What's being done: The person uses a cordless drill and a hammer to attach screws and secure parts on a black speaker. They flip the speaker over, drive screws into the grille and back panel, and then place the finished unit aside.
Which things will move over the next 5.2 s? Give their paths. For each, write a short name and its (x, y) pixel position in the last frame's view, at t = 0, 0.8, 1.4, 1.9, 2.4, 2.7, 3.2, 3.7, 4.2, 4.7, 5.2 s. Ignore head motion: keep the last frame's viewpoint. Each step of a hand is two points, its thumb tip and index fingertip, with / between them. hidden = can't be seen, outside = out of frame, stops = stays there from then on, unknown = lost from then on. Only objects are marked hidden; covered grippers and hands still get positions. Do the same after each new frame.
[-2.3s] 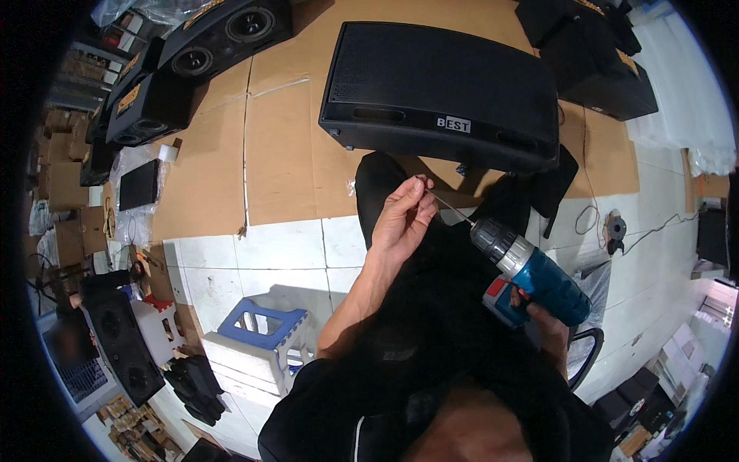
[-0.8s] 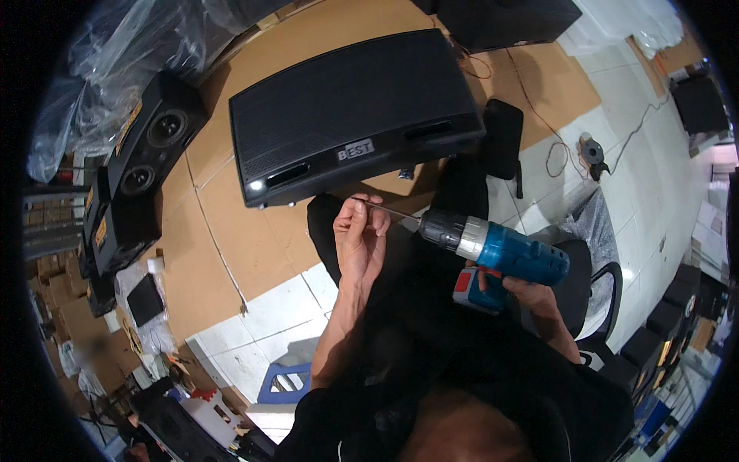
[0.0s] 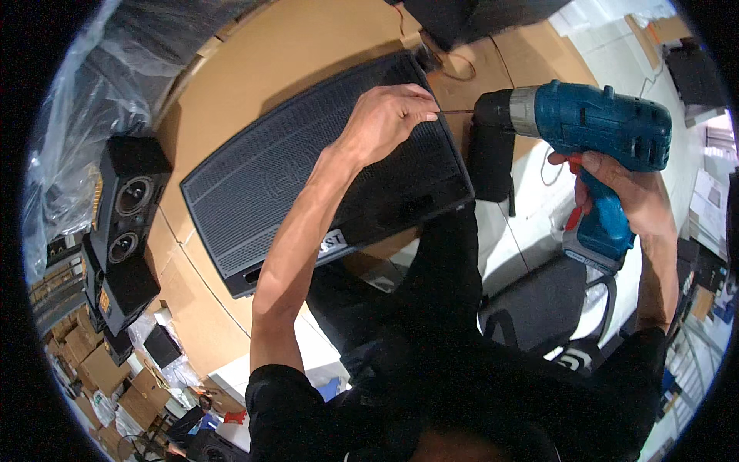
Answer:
blue cordless drill: (589, 133) (566, 162) (554, 168) (539, 159) (531, 163) (535, 164) (543, 164) (551, 171) (547, 164) (548, 165) (524, 157)
small black screw: (436, 112) (457, 164) (456, 163) hidden hidden hidden (446, 173) (449, 173) (449, 170) (451, 170) hidden
left hand: (427, 114)/(435, 110) (449, 166)/(456, 164) (448, 165)/(454, 164) (433, 147)/(434, 136) (409, 108)/(375, 83) stops
right hand: (581, 159)/(569, 152) (546, 192)/(545, 156) (542, 198)/(524, 174) (513, 190)/(532, 176) (512, 201)/(516, 175) (521, 204)/(520, 177) (544, 204)/(535, 187) (555, 207)/(546, 195) (561, 197)/(531, 180) (556, 207)/(540, 187) (520, 193)/(509, 169)

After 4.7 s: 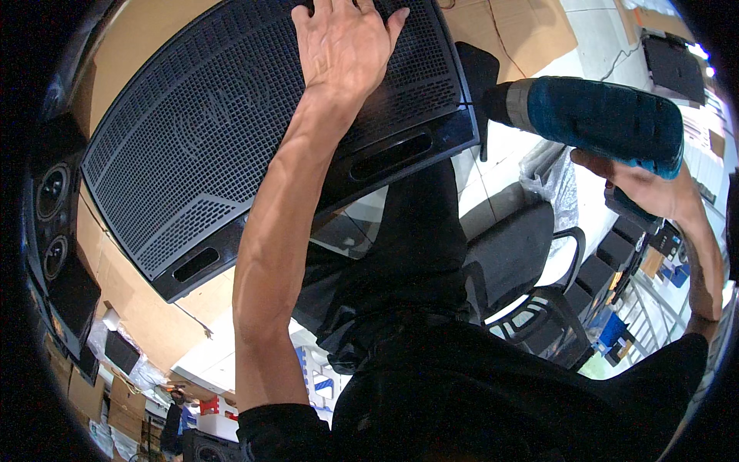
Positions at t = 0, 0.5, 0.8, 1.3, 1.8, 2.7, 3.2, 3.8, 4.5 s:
blue cordless drill: (597, 124) (588, 110) (576, 121) (648, 105) (497, 332) (480, 307) (286, 296) (149, 278) (89, 316)
small black screw: hidden hidden hidden hidden (279, 334) (266, 341) (179, 279) (160, 255) (139, 325)
left hand: (405, 11)/outside (402, 12)/outside (401, 15)/outside (261, 104)/(276, 77) (256, 346)/(237, 307) (248, 350)/(218, 314) (173, 288)/(173, 268) (165, 260)/(156, 246) (160, 319)/(153, 301)
right hand: (600, 174)/(584, 146) (577, 154)/(562, 118) (572, 156)/(573, 103) (640, 166)/(648, 101) (494, 362)/(485, 316) (474, 334)/(457, 288) (311, 332)/(297, 287) (205, 309)/(170, 297) (129, 336)/(112, 327)

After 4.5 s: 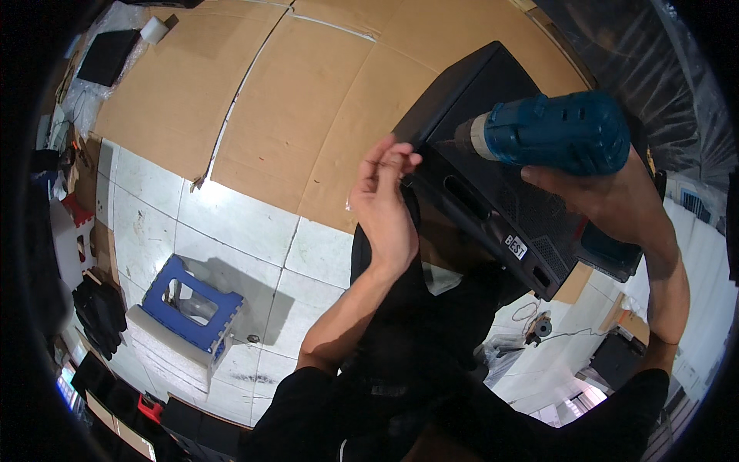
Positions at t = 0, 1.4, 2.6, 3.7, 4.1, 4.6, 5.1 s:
blue cordless drill: (557, 139) (527, 147) (528, 155) (591, 156) (591, 164) (572, 145) (531, 125)
left hand: (390, 155)/(393, 137) (631, 179)/(616, 111) (617, 170)/(609, 141) (615, 165)/(603, 125) (611, 177)/(599, 132) (591, 188)/(575, 105) (320, 187)/(318, 182)
right hand: (546, 195)/(536, 159) (589, 217)/(596, 176) (593, 217)/(597, 184) (555, 191)/(559, 163) (555, 190)/(556, 162) (548, 189)/(547, 120) (518, 205)/(525, 130)

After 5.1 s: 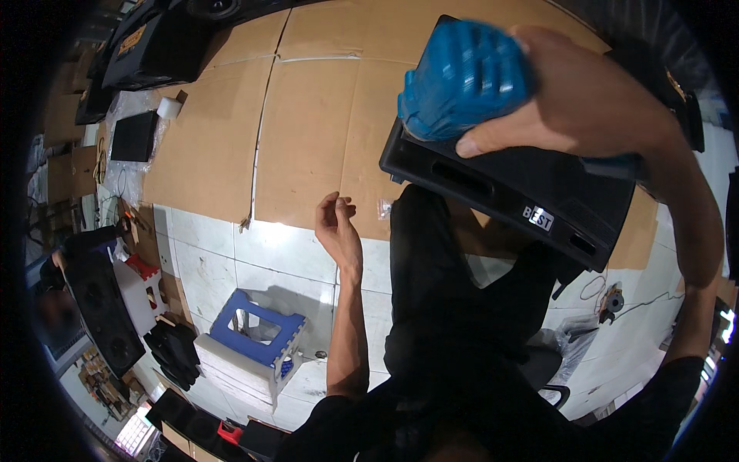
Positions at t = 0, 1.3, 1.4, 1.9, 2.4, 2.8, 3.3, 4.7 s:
blue cordless drill: (473, 83) (661, 281) (662, 284) (656, 335) (622, 366) (598, 361) (571, 346) (573, 343)
left hand: (340, 199)/(340, 195) (540, 174)/(530, 142) (477, 205)/(477, 192) (388, 197)/(385, 197) (492, 242)/(488, 236) (605, 285)/(608, 281) (605, 151)/(602, 144) (623, 159)/(621, 156)
right hand: (477, 171)/(481, 91) (673, 286)/(657, 263) (673, 289)/(657, 266) (660, 340)/(652, 310) (626, 380)/(621, 351) (603, 369)/(599, 351) (578, 349)/(571, 336) (579, 350)/(572, 336)

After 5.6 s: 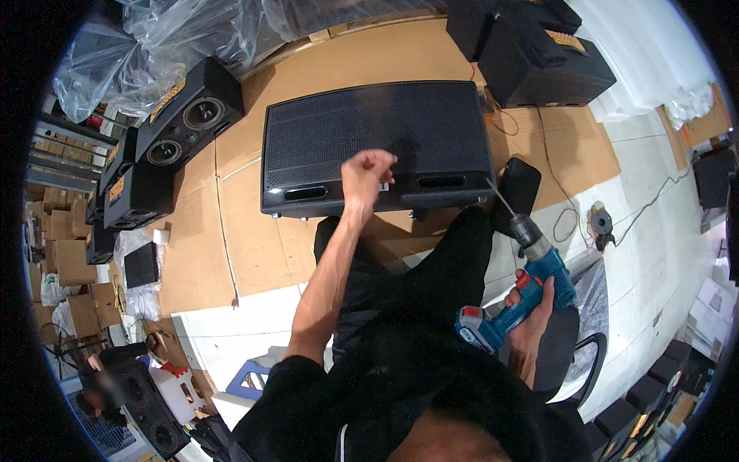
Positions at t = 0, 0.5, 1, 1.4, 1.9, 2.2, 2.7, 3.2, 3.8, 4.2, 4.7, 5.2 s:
blue cordless drill: (538, 280) (474, 293) (469, 284) (481, 259) (563, 48) (536, 56) (531, 54) (521, 54) (523, 56) (523, 58) (512, 55) (523, 61)
small black screw: hidden (355, 233) (336, 226) (364, 204) (477, 74) (468, 83) (471, 88) (472, 91) (471, 90) (469, 91) hidden hidden
left hand: (388, 154)/(390, 157) (340, 224)/(352, 218) (330, 230)/(338, 225) (359, 202)/(365, 196) (462, 76)/(466, 62) (468, 83)/(471, 79) (467, 88)/(468, 86) (468, 89)/(469, 88) (467, 90)/(469, 88) (465, 91)/(467, 87) (465, 34)/(462, 30) (518, 23)/(512, 13)
right hand: (552, 278)/(528, 269) (470, 311)/(467, 282) (467, 302)/(463, 271) (484, 275)/(482, 248) (529, 52)/(538, 61) (509, 42)/(509, 41) (497, 43)/(503, 48) (493, 50)/(507, 56) (488, 48)/(497, 52) (489, 49)/(496, 51) (481, 46)/(484, 48) (492, 51)/(497, 53)

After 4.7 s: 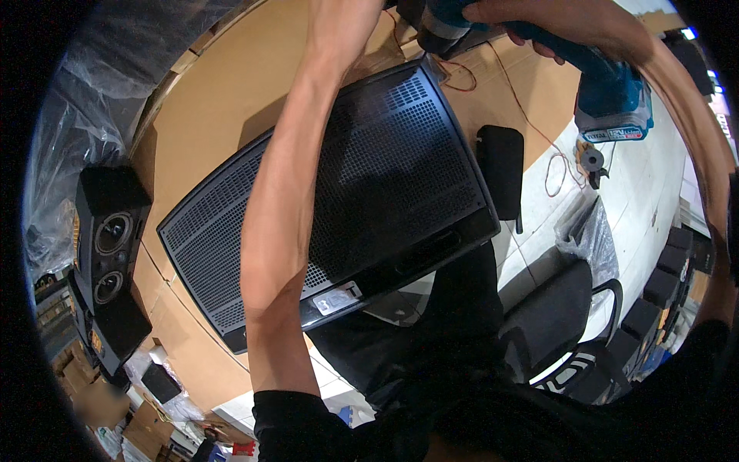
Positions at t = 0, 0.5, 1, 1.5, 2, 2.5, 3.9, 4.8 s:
blue cordless drill: (548, 37) (565, 46) (570, 48) (572, 52) (573, 60) (552, 0) (532, 348) (441, 307)
small black screw: hidden hidden hidden hidden hidden hidden (310, 354) (263, 317)
left hand: outside outside outside outside outside (346, 147)/(327, 132) (306, 355)/(301, 353) (263, 320)/(256, 315)
right hand: (474, 18)/(466, 11) (489, 18)/(490, 17) (485, 19)/(485, 15) (493, 23)/(495, 23) (498, 31)/(503, 33) (495, 8)/outside (533, 381)/(517, 320) (437, 362)/(436, 277)

